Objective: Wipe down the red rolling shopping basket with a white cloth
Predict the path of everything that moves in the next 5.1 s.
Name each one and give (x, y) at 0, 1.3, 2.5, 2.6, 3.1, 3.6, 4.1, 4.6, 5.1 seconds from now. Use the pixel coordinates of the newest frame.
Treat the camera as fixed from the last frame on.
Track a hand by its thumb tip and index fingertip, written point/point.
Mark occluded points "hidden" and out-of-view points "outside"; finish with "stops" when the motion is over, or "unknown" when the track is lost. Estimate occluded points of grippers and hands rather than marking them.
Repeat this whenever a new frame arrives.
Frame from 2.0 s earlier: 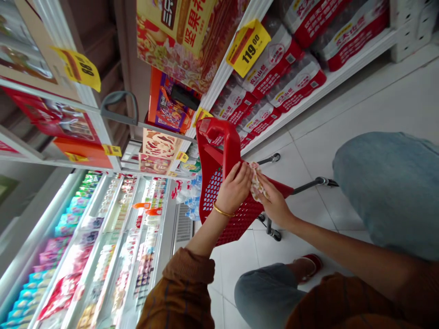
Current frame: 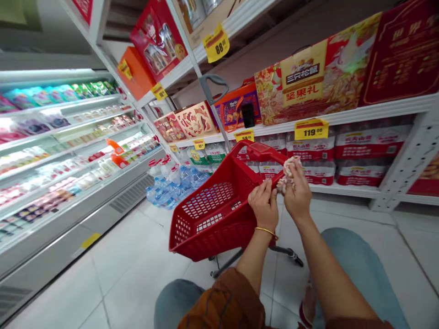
red rolling shopping basket: (226, 203) (207, 218) (200, 218) (198, 221) (194, 224) (196, 222) (198, 218) stops
white cloth: (287, 174) (281, 198) (254, 236) (248, 241) (233, 242) (237, 221) (218, 242) (224, 220) (204, 242)
left hand: (275, 190)/(271, 181) (253, 216)/(255, 210) (221, 235)/(223, 232) (224, 241)/(226, 235) (226, 252)/(231, 247) (225, 249)/(221, 248) (214, 251)/(213, 252) (204, 249)/(205, 252) (199, 251)/(199, 252)
right hand: (289, 179)/(289, 163) (290, 204)/(274, 194) (260, 234)/(247, 228) (255, 239)/(242, 232) (237, 250)/(227, 242) (241, 226)/(235, 223) (221, 251)/(214, 245) (228, 229)/(221, 224) (209, 252)/(201, 247)

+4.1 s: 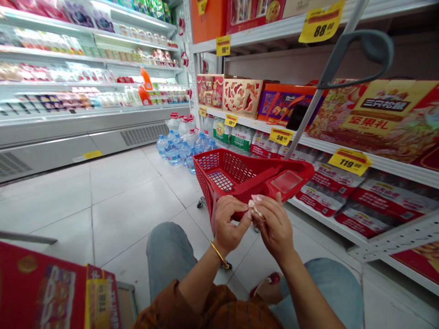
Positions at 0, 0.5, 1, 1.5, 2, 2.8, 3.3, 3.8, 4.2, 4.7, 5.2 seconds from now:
red rolling shopping basket: (244, 180) (243, 179) (243, 179) (245, 178) (240, 175) (233, 174) (228, 173) stops
white cloth: (255, 207) (265, 193) (243, 201) (253, 191) (240, 188) (258, 181) (234, 185) (252, 181) (246, 180) (240, 178) (255, 177)
left hand: (250, 213)/(248, 213) (241, 207)/(238, 209) (235, 206)/(232, 207) (223, 200)/(223, 203) (239, 201)/(242, 188) (232, 198)/(237, 191) (227, 198)/(232, 192) (220, 197)/(225, 193) (218, 191)/(220, 187) (235, 193)/(240, 181) (236, 191)/(240, 184)
right hand: (255, 215)/(251, 208) (265, 202)/(260, 195) (244, 211)/(239, 204) (253, 201)/(249, 193) (243, 201)/(235, 191) (257, 188)/(253, 182) (237, 195)/(230, 186) (250, 186)/(247, 179) (244, 186)/(241, 180) (239, 187)/(233, 179) (254, 182)/(250, 175)

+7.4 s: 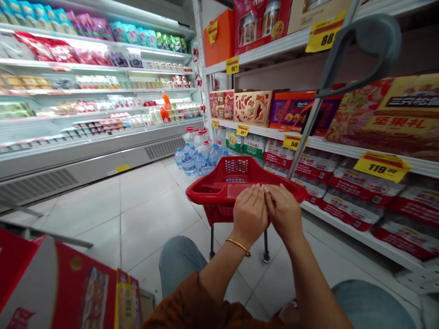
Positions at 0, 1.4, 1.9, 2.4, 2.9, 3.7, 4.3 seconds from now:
white cloth: (265, 193) (269, 199) (289, 200) (281, 195) (260, 203) hidden hidden
left hand: (263, 201)/(269, 188) (263, 206)/(267, 196) (260, 205)/(264, 196) (259, 205)/(262, 196) (255, 205)/(260, 196) (255, 203)/(260, 195) (247, 201)/(252, 194)
right hand: (266, 194)/(261, 190) (269, 198)/(267, 197) (294, 190)/(293, 181) (288, 192)/(286, 184) (264, 208)/(257, 198) (269, 202)/(266, 198) (271, 202)/(268, 198)

